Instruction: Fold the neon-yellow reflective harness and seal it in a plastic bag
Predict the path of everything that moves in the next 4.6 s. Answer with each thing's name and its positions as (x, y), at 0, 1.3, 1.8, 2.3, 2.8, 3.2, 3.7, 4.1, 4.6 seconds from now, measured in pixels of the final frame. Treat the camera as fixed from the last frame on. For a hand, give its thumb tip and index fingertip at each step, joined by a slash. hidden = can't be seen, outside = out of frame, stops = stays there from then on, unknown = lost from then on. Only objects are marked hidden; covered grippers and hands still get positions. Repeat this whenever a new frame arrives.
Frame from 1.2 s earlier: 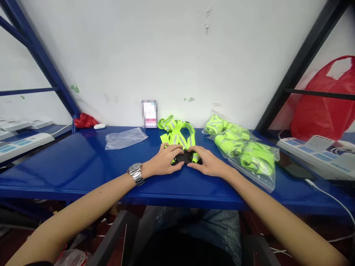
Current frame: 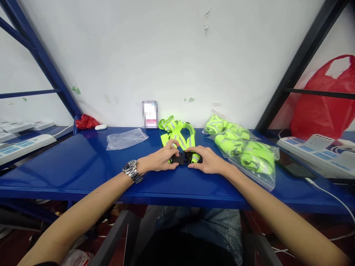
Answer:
neon-yellow reflective harness: (179, 138) (172, 126) (179, 149) (181, 101) (185, 145) (183, 132) (184, 139) (183, 140) (184, 142)
left hand: (179, 164)/(179, 160) (117, 83)/(112, 88) (79, 24)/(74, 33) (136, 56)/(129, 57) (180, 183)/(184, 172) (171, 152)/(171, 147) (180, 165)/(181, 154) (179, 165)/(183, 157) (182, 168)/(182, 145)
right hand: (189, 166)/(185, 152) (244, 85)/(244, 86) unknown

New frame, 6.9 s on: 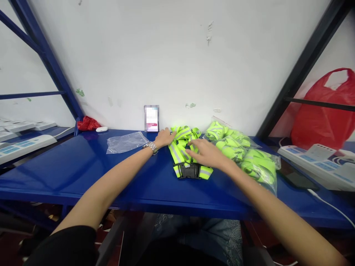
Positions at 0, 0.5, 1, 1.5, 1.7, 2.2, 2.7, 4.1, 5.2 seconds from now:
neon-yellow reflective harness: (185, 149) (190, 152) (193, 147) (190, 150) (189, 151) stops
left hand: (177, 131)/(170, 132) (180, 129)/(177, 122) (175, 126)/(173, 128) (185, 136)/(182, 137) (180, 129)/(179, 129) (171, 137)/(174, 139) (185, 187)/(192, 172) (181, 187)/(191, 177) (165, 160)/(178, 162)
right hand: (186, 149)/(189, 146) (189, 189)/(185, 170) (213, 154)/(206, 140) (202, 181)/(185, 161) (203, 186)/(185, 169) (196, 191)/(190, 164) (209, 193)/(199, 176) (207, 189)/(197, 181) (223, 182)/(205, 186)

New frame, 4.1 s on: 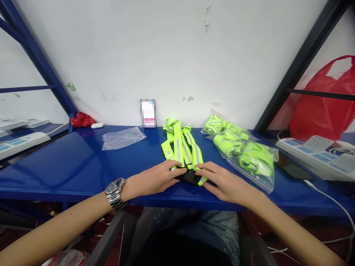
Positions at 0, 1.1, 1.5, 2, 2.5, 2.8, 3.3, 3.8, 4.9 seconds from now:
left hand: (178, 183)/(189, 172) (161, 156)/(175, 158) (187, 166)/(189, 165) (188, 180)/(190, 174) (185, 170)/(187, 164) (180, 171)/(189, 169) (178, 174)/(188, 173) (186, 179)/(182, 177) (177, 169)/(183, 165)
right hand: (205, 184)/(194, 176) (220, 176)/(203, 181) (212, 175)/(198, 180) (207, 174)/(202, 171) (194, 162)/(200, 161) (210, 166)/(200, 156) (216, 159)/(204, 161) (194, 170)/(185, 165) (192, 172)/(187, 169)

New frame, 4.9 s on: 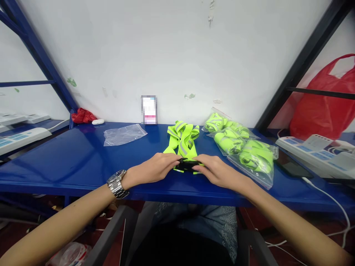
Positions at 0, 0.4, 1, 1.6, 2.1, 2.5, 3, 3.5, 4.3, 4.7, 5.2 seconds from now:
left hand: (178, 164)/(184, 161) (176, 162)/(184, 154) (177, 160)/(180, 158) (178, 167)/(181, 150) (178, 151)/(177, 155) (176, 153)/(180, 144) (183, 159)/(181, 149) (186, 145)/(176, 154) (181, 143)/(176, 146) (177, 131)/(177, 138) (173, 131)/(174, 134)
right hand: (194, 168)/(189, 165) (187, 156)/(187, 160) (192, 165)/(189, 159) (192, 154)/(191, 151) (191, 156)/(195, 162) (187, 150)/(202, 156) (189, 144)/(197, 156) (184, 159)/(188, 149) (184, 143)/(188, 146) (174, 150)/(179, 138) (180, 135)/(187, 132)

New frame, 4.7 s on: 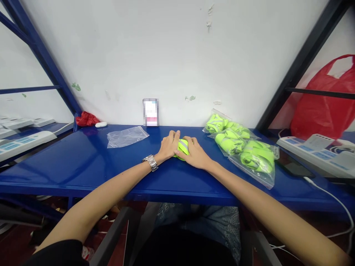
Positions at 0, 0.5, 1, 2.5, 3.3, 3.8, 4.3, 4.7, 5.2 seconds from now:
neon-yellow reflective harness: (183, 149) (184, 148) (188, 142) (186, 143) (186, 147) (190, 144) (183, 149) (179, 147) (187, 146)
clear plastic zip bag: (127, 137) (127, 137) (127, 137) (165, 139) (157, 134) (160, 138) (157, 150) (157, 137) (159, 131)
left hand: (179, 132)/(179, 139) (175, 132)/(176, 136) (175, 127)/(177, 134) (167, 132)/(167, 133) (176, 140)/(178, 140) (181, 148)/(182, 137) (176, 133)/(170, 145) (171, 138)/(173, 142) (168, 149)/(187, 132)
right hand: (176, 151)/(181, 139) (182, 136)/(189, 133) (182, 137)/(183, 134) (184, 139)/(185, 133) (179, 139)/(184, 137) (187, 133)/(189, 133) (178, 150)/(177, 138) (176, 151)/(172, 136) (180, 143)/(179, 136)

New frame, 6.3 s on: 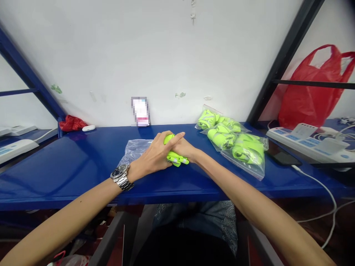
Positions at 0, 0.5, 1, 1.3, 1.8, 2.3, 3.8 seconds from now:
neon-yellow reflective harness: (174, 150) (177, 155) (174, 155) (172, 154) (169, 153) (165, 148) (184, 148)
clear plastic zip bag: (140, 151) (145, 150) (148, 151) (154, 150) (158, 150) (158, 147) (183, 145)
left hand: (172, 156)/(183, 134) (168, 168)/(173, 139) (173, 164)/(175, 146) (172, 160)/(174, 141) (174, 158)/(177, 142) (174, 152)/(172, 125) (171, 126)/(165, 130)
right hand: (163, 148)/(163, 146) (174, 157)/(171, 150) (170, 157)/(174, 155) (174, 159)/(171, 155) (179, 152)/(173, 155) unknown

